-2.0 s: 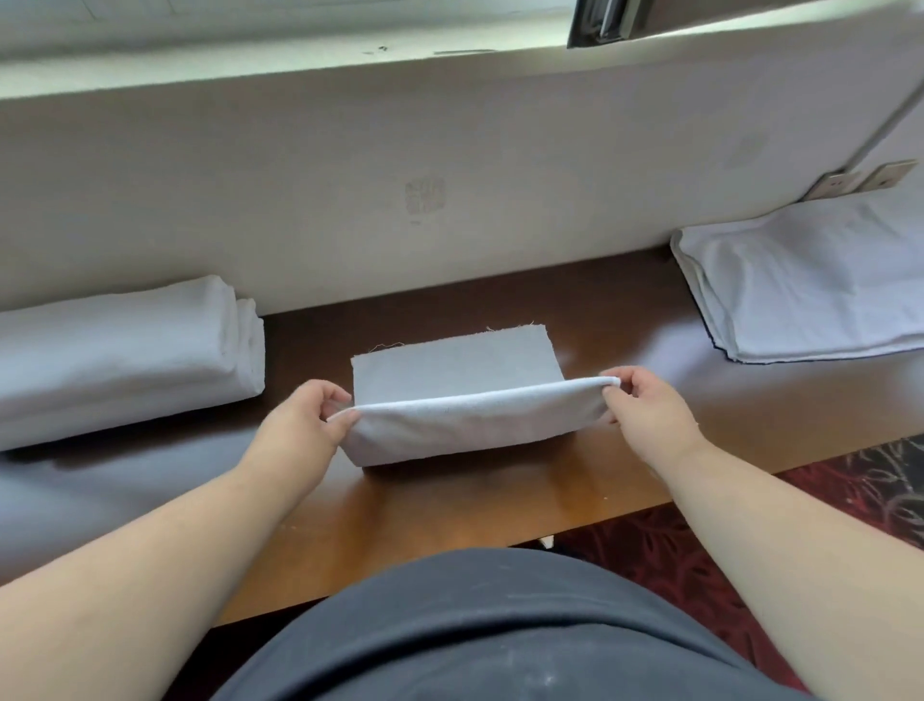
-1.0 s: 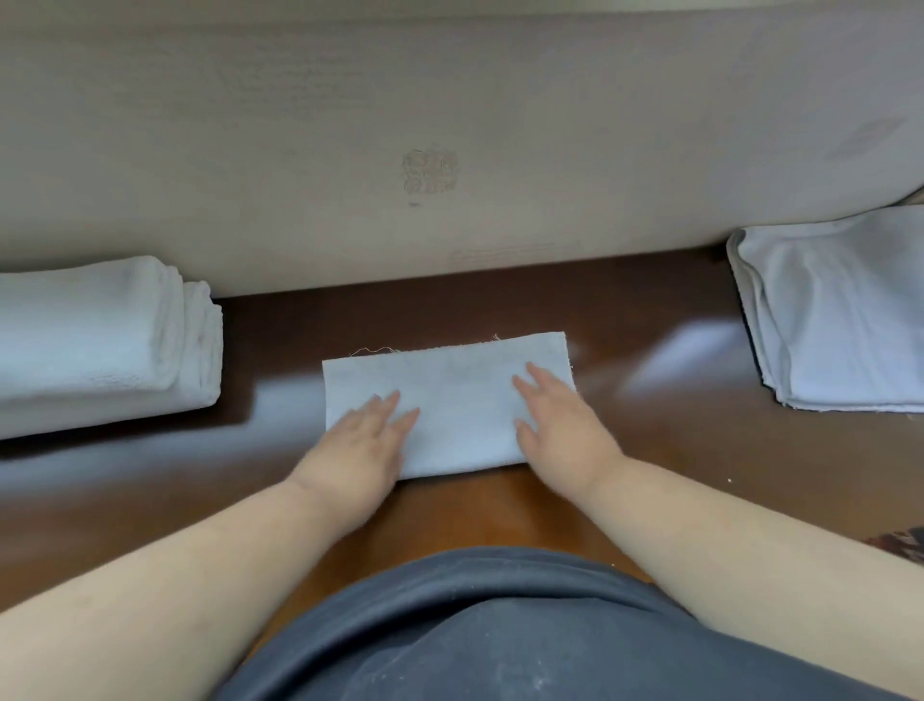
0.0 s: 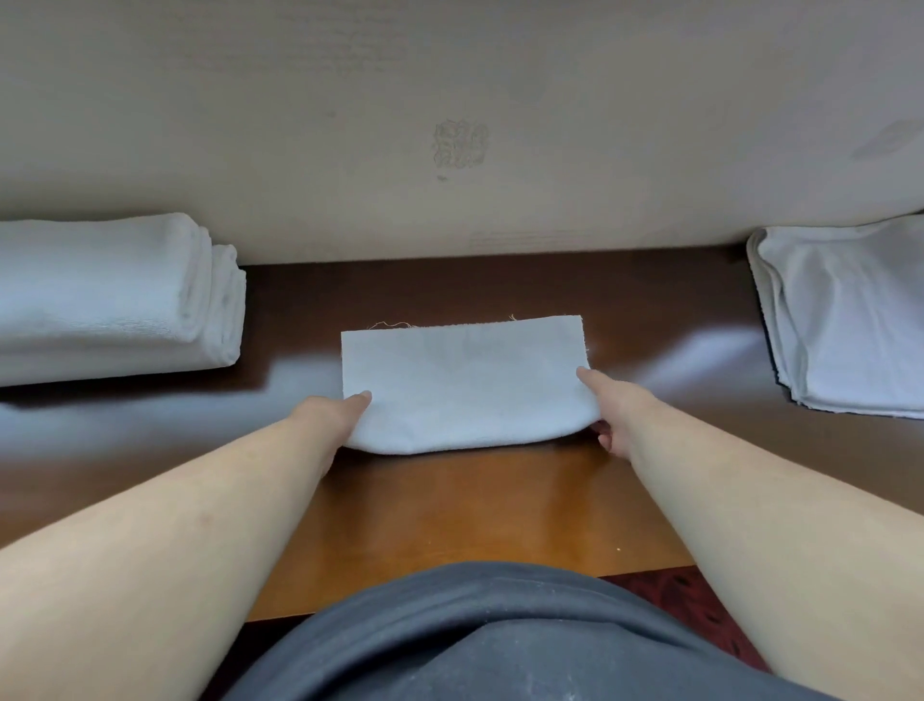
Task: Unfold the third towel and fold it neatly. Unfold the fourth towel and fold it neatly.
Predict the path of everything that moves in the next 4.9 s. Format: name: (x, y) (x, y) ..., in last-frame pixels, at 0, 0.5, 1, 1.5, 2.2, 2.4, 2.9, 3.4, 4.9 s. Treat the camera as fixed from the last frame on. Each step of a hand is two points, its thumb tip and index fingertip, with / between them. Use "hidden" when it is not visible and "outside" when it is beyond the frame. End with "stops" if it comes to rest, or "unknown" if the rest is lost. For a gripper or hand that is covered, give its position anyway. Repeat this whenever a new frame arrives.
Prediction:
white towel: (466, 384) (465, 383) (357, 373) (84, 269) outside outside outside outside outside
left hand: (370, 389)/(343, 413) (344, 394)/(365, 358) (161, 367)/(207, 309) outside outside outside outside outside (568, 459)/(582, 265)
right hand: (576, 370)/(578, 388) (580, 361)/(550, 346) (526, 342)/(504, 278) (381, 210)/(347, 133) (103, 194)/(100, 124) (121, 217)/(123, 163) (154, 258)/(173, 213) (88, 243)/(102, 193) outside

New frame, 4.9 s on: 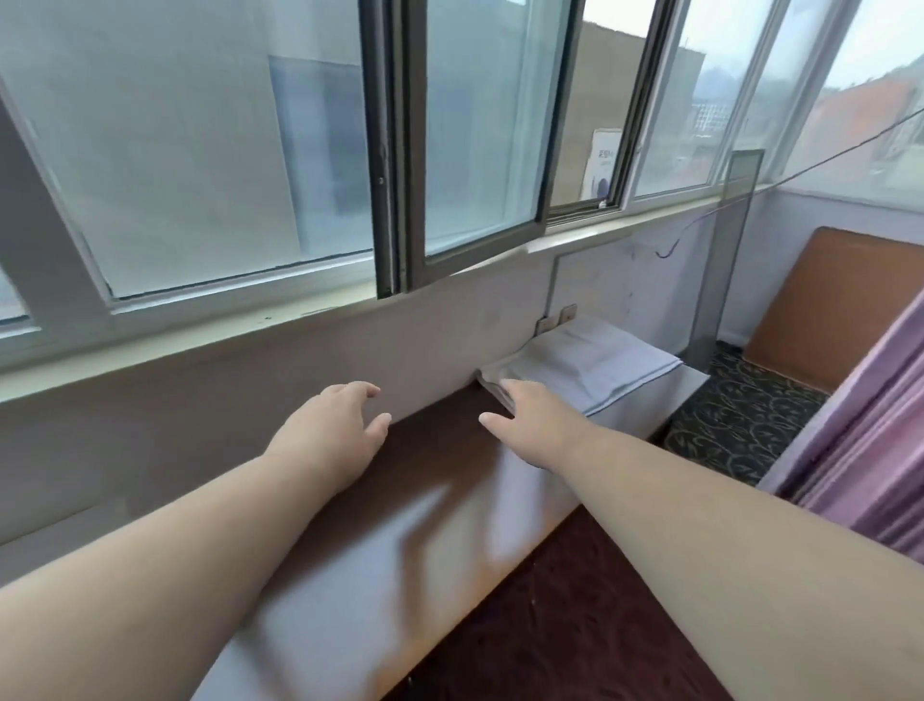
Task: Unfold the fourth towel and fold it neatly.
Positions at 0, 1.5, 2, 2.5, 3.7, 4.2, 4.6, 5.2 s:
white towel with frayed edges: (585, 364) (585, 364) (585, 364) (585, 364) (594, 371) (596, 351) (590, 344) (523, 401)
left hand: (388, 411)/(376, 384) (618, 357)/(600, 344) (578, 351)/(558, 344) (576, 331)/(560, 325) (561, 344)/(548, 345) (576, 322)/(577, 323) (572, 320)/(573, 325) (500, 374)/(496, 378)
right hand: (482, 413)/(504, 380) (681, 356)/(681, 344) (632, 342)/(629, 332) (611, 328)/(608, 321) (595, 317)/(600, 317) (585, 309)/(594, 315) (582, 305)/(590, 308) (523, 350)/(534, 349)

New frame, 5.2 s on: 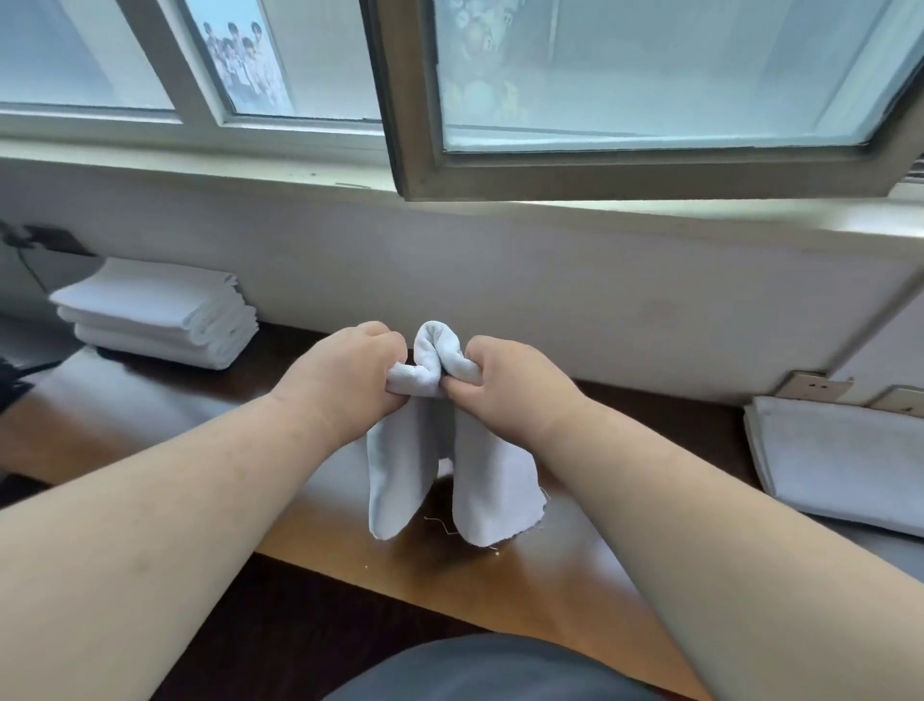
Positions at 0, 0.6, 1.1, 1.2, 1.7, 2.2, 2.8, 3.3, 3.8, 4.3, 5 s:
white towel with frayed edges: (445, 441) (309, 397) (273, 405) (279, 413) (317, 426) (311, 414) (366, 419) (409, 453) (376, 435) (359, 434) (350, 412)
left hand: (397, 379)/(386, 379) (212, 334)/(208, 333) (265, 386)/(290, 330) (290, 394)/(318, 348) (333, 365)/(324, 363) (321, 347)/(328, 355) (412, 324)/(412, 326) (409, 418)/(427, 408) (291, 425)/(283, 403) (298, 431)/(307, 422) (289, 375)/(287, 363)
right hand: (449, 373)/(482, 385) (290, 335)/(315, 342) (289, 387)/(299, 353) (312, 392)/(326, 358) (383, 462)/(418, 458) (389, 466)/(393, 467) (436, 511)/(452, 501) (501, 560)/(500, 540) (383, 441)/(406, 425) (333, 341)/(358, 322) (328, 329)/(314, 326)

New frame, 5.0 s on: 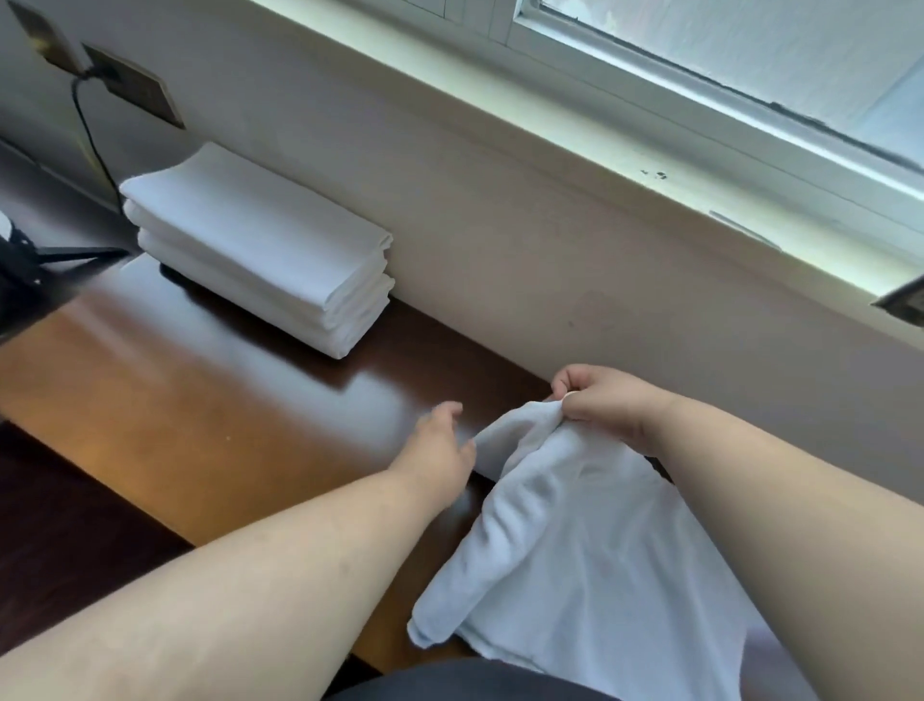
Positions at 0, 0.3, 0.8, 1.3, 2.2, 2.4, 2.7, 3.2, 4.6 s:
white towel with frayed edges: (592, 556) (599, 558) (550, 537) (517, 508) (488, 504) (488, 504) (488, 504) (543, 503) (631, 613)
left hand: (475, 438)/(462, 408) (494, 435)/(498, 435) (496, 366)/(475, 336) (379, 463)/(365, 449) (364, 431)/(375, 396) (452, 459)/(470, 428) (552, 556)/(573, 528) (682, 621)/(699, 601) (739, 580)/(737, 514)
right hand: (576, 412)/(562, 406) (612, 432)/(596, 426) (483, 392)/(491, 379) (454, 323)/(455, 333) (484, 434)/(508, 418) (575, 513)/(602, 498) outside/(705, 694) outside outside

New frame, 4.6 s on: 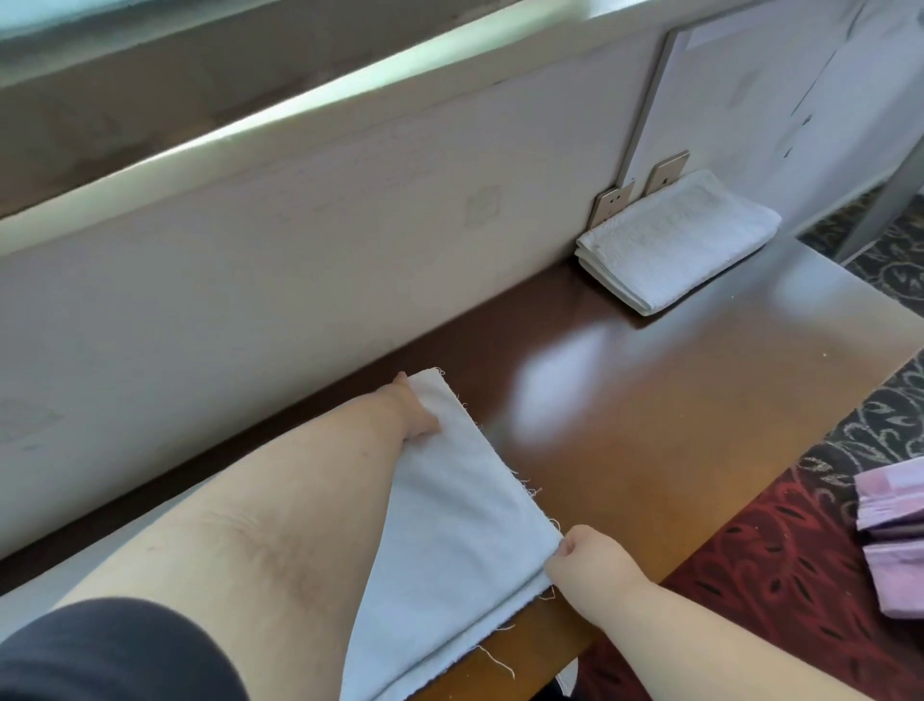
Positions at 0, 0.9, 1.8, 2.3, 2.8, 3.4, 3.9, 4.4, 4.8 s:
white towel with frayed edges: (404, 542) (411, 555) outside outside outside outside outside outside outside
left hand: (432, 423)/(399, 376) (450, 366)/(408, 377) outside outside outside outside outside outside outside
right hand: (559, 558)/(561, 562) (513, 533)/(529, 533) outside outside outside outside/(224, 684) outside/(290, 654) outside (225, 586)/(280, 525)

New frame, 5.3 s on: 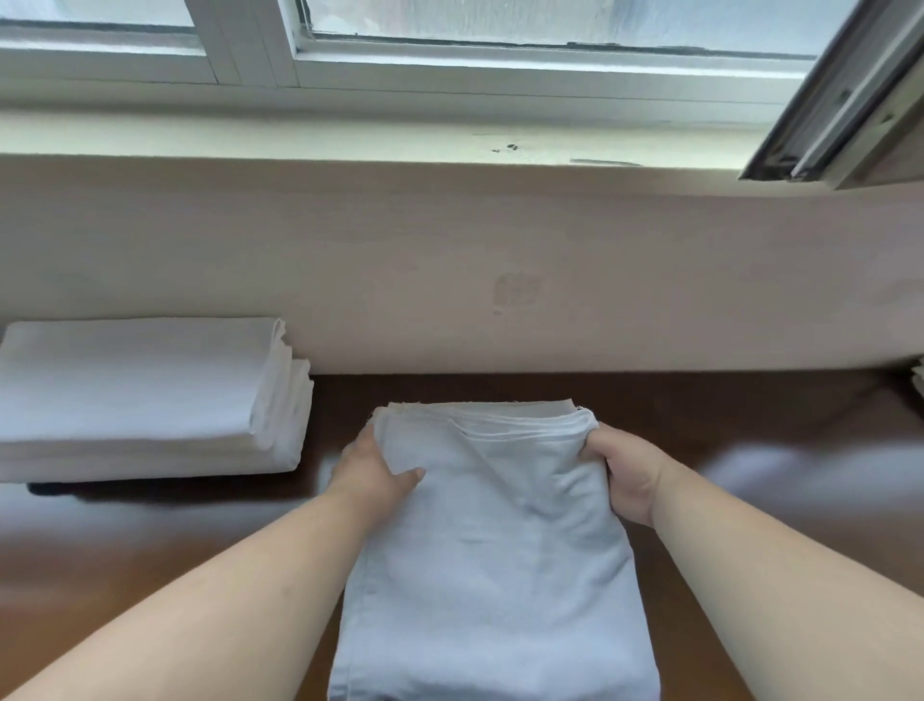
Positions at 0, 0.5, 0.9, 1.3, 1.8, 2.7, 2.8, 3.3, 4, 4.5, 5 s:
white towel with frayed edges: (491, 556) (497, 541) (491, 548) (491, 548) (494, 556) (503, 537) (500, 526) (479, 497) (473, 503) (502, 502) (572, 511)
left hand: (424, 468)/(368, 419) (426, 423)/(411, 404) (421, 482)/(443, 441) (442, 659)/(432, 593) (378, 682)/(401, 640) (404, 495)/(391, 471) (400, 474)/(391, 459) (412, 546)/(447, 514) (389, 515)/(363, 555) (395, 541)/(393, 520) (431, 692)/(399, 537)
right hand: (572, 455)/(544, 429) (588, 424)/(573, 404) (579, 476)/(565, 447) (572, 662)/(556, 564) (643, 672)/(616, 638) (621, 470)/(618, 437) (613, 455)/(613, 428) (561, 501)/(543, 465) (584, 496)/(622, 495) (625, 508)/(607, 473) (798, 502)/(717, 424)

